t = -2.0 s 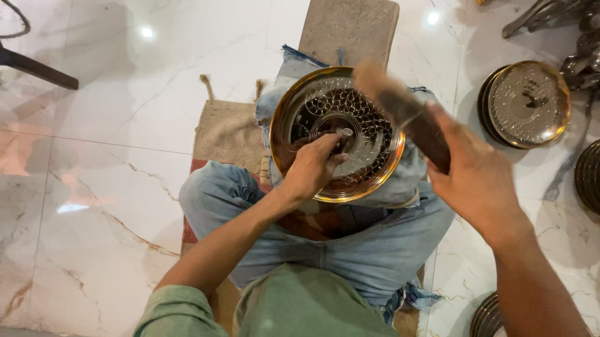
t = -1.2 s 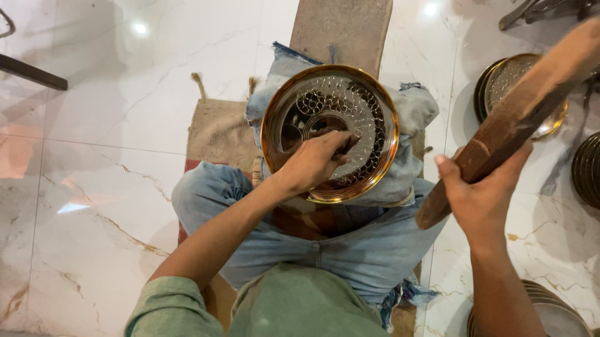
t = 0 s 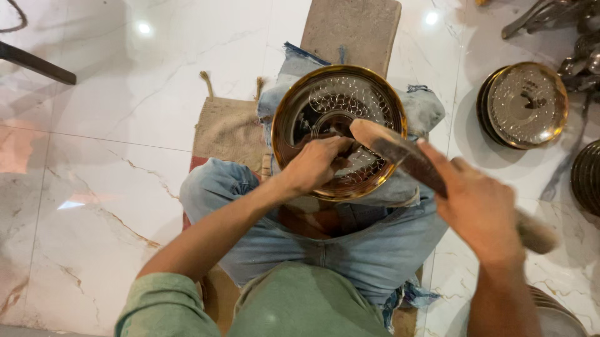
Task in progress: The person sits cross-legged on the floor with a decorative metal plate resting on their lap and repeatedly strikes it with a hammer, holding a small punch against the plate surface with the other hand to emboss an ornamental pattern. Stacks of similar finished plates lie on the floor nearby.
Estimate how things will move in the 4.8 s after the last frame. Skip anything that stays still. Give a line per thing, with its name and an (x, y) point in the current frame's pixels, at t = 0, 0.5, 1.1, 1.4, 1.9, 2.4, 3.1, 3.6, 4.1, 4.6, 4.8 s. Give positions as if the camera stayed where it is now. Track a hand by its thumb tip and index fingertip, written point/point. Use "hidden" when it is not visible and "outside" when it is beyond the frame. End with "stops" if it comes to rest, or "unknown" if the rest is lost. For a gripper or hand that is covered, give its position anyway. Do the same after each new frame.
wooden mallet stick: (441, 180) (423, 167) (507, 132) (438, 191) (428, 217) (419, 128) (497, 138) (420, 214) (438, 208) (413, 124) (415, 155)
small metal punch: (349, 150) (316, 147) (351, 145) (367, 155) (375, 175) (333, 152) (353, 153) (376, 181) (369, 176) (330, 157) (333, 151)
left hand: (349, 162)/(356, 141) (337, 158)/(327, 142) (354, 160)/(356, 134) (361, 168)/(375, 147) (360, 185)/(384, 172) (342, 166)/(340, 146) (354, 170)/(359, 144) (358, 191)/(383, 177) (354, 190)/(376, 173) (339, 171)/(338, 148) (345, 170)/(341, 146)
right hand: (439, 197)/(426, 145) (429, 187)/(421, 143) (443, 157)/(496, 120) (427, 206)/(448, 168) (407, 233)/(447, 215) (434, 171)/(423, 121) (441, 166)/(491, 128) (414, 233)/(445, 210) (409, 226)/(443, 206) (422, 170)/(418, 122) (418, 178)/(415, 123)

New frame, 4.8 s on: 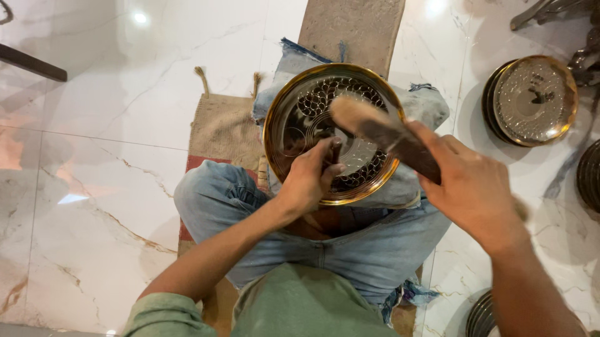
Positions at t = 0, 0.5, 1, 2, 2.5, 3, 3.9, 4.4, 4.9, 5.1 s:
wooden mallet stick: (417, 154) (439, 187) (421, 240) (421, 161) (393, 126) (441, 200) (410, 251) stops
small metal punch: (333, 150) (362, 163) (373, 199) (334, 158) (289, 152) (249, 132) (169, 204) hidden hidden hidden
blue, white and purple rag: hidden hidden hidden hidden hidden hidden hidden (377, 178) (365, 190) (354, 200)
left hand: (345, 169)/(341, 145) (356, 180)/(371, 156) (353, 207)/(381, 200) (335, 174)/(332, 157) (311, 155)/(302, 148) (274, 131)/(264, 122) (173, 197)/(179, 187) (357, 163)/(371, 133) (361, 192)/(368, 152) (307, 163)/(338, 133)
right hand: (420, 178)/(418, 122) (431, 197)/(457, 161) (400, 251)/(438, 240) (421, 182)/(412, 132) (397, 158)/(410, 107) (405, 205)/(450, 185) (420, 263)/(421, 256) (369, 200)/(361, 187) (372, 205)/(369, 193) (354, 219)/(350, 209)

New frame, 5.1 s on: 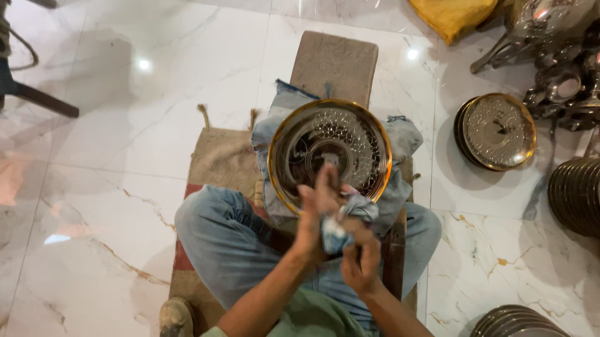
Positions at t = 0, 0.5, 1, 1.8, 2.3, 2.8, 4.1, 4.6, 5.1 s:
wooden mallet stick: (395, 257) (395, 257) (395, 257) (395, 257) (395, 257) (395, 257) (395, 257) (467, 242) (437, 163)
small metal punch: hidden hidden hidden hidden hidden (315, 173) (305, 167) (335, 178) (337, 180)
blue, white and purple rag: (345, 223) (345, 199) (352, 249) (360, 213) (367, 196) (334, 210) outside (415, 335) (415, 335)
left hand: (300, 188)/(328, 161) (381, 213)/(398, 187) (364, 204)/(374, 203) (367, 231)/(378, 215) (351, 212)/(357, 207) (324, 182)/(343, 179) (300, 182)/(308, 165) (334, 197)/(338, 167) (332, 198)/(339, 171)
right hand: (346, 241)/(342, 231) (341, 217)/(347, 193) (364, 245)/(357, 236) (392, 217)/(380, 156) (391, 210)/(389, 198) (331, 240)/(331, 232) (436, 312)/(458, 306) (425, 262)/(458, 255) (414, 193)/(450, 167)

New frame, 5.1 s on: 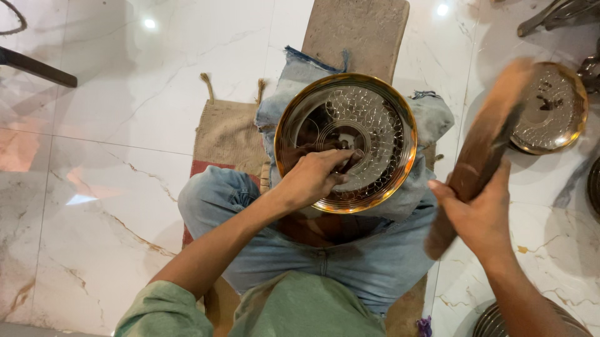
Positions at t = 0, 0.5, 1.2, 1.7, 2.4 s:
wooden mallet stick: (480, 157) (446, 167) (430, 104) (453, 201) (421, 178)
small metal punch: (350, 161) (314, 171) (328, 161) (366, 179) (319, 165)
left hand: (344, 180)/(352, 151) (328, 175)/(317, 164) (337, 177)/(333, 152) (349, 189)/(373, 171) (329, 178)/(319, 153)
right hand: (436, 179)/(480, 150) (421, 167)/(361, 128) (416, 153)/(447, 93) (426, 219)/(465, 190) (425, 194)/(408, 147)

